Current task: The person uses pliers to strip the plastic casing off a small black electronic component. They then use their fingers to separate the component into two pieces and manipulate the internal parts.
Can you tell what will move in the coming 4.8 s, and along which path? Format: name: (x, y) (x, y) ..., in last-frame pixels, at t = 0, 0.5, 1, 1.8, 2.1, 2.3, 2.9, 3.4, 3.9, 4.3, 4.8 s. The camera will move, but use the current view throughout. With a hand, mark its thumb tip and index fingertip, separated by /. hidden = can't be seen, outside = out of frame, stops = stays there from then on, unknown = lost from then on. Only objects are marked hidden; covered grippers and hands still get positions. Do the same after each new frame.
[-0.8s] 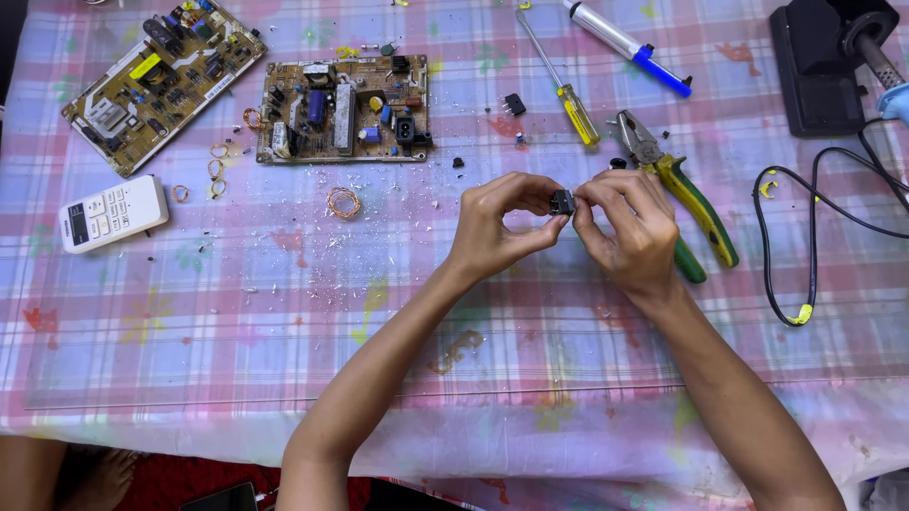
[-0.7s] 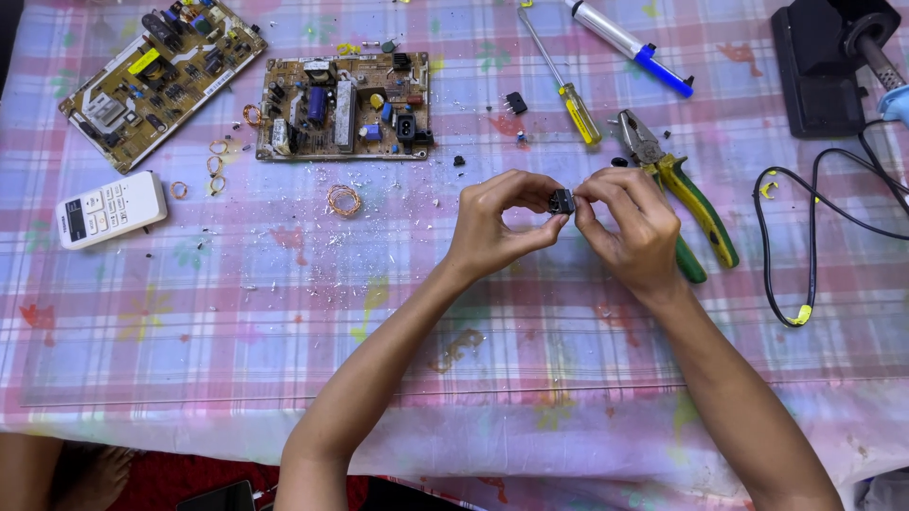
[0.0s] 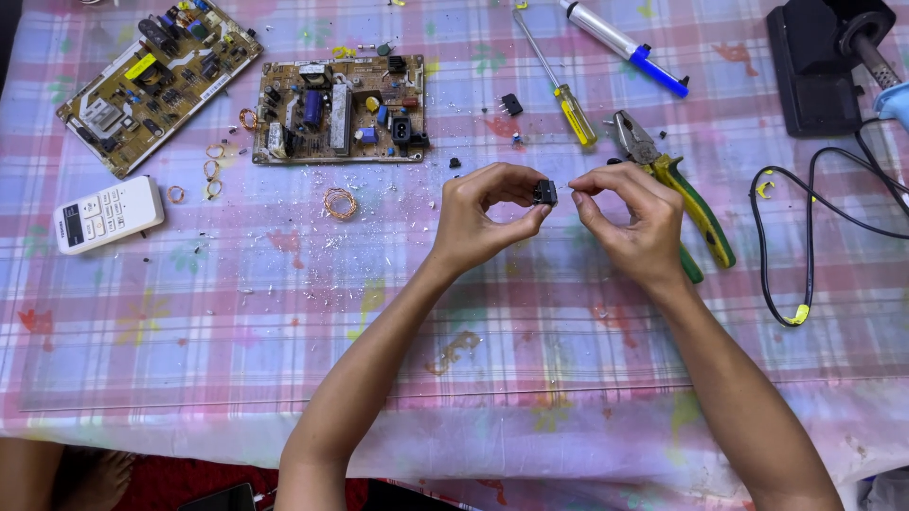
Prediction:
left hand: (546, 207)/(543, 178) (545, 213)/(541, 183) (554, 221)/(550, 191) (554, 213)/(549, 185) (547, 201)/(551, 169) (552, 210)/(555, 184) (553, 214)/(553, 181) (551, 206)/(549, 173) (550, 211)/(552, 183) (551, 212)/(558, 184) (555, 211)/(565, 186)
right hand: (575, 187)/(575, 183) (579, 187)/(572, 176) (572, 193)/(568, 200) (578, 191)/(569, 192) (579, 186)/(588, 161) (573, 195)/(580, 177) (571, 191)/(568, 192) (578, 189)/(577, 186) (571, 195)/(565, 194) (567, 198)/(574, 191) (578, 192)/(582, 172)

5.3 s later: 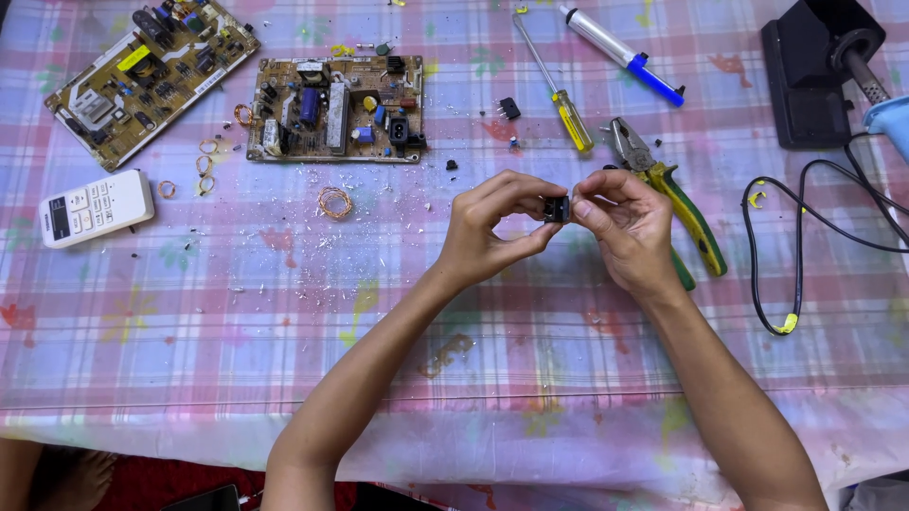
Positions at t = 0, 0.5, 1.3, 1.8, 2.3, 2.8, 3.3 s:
small black electronic component: (557, 209) (552, 210) (549, 202) (557, 212) (556, 216) (571, 221) (563, 216)
left hand: (558, 221)/(560, 191) (555, 223)/(557, 192) (541, 202)/(559, 179) (543, 201)/(573, 190) (548, 212)/(558, 197) (551, 197)/(574, 203) (557, 208)/(563, 202)
right hand: (580, 203)/(584, 186) (569, 209)/(580, 192) (567, 198)/(573, 187) (570, 197)/(571, 196) (576, 205)/(575, 209) (589, 213)/(598, 212) (580, 211)/(585, 212)

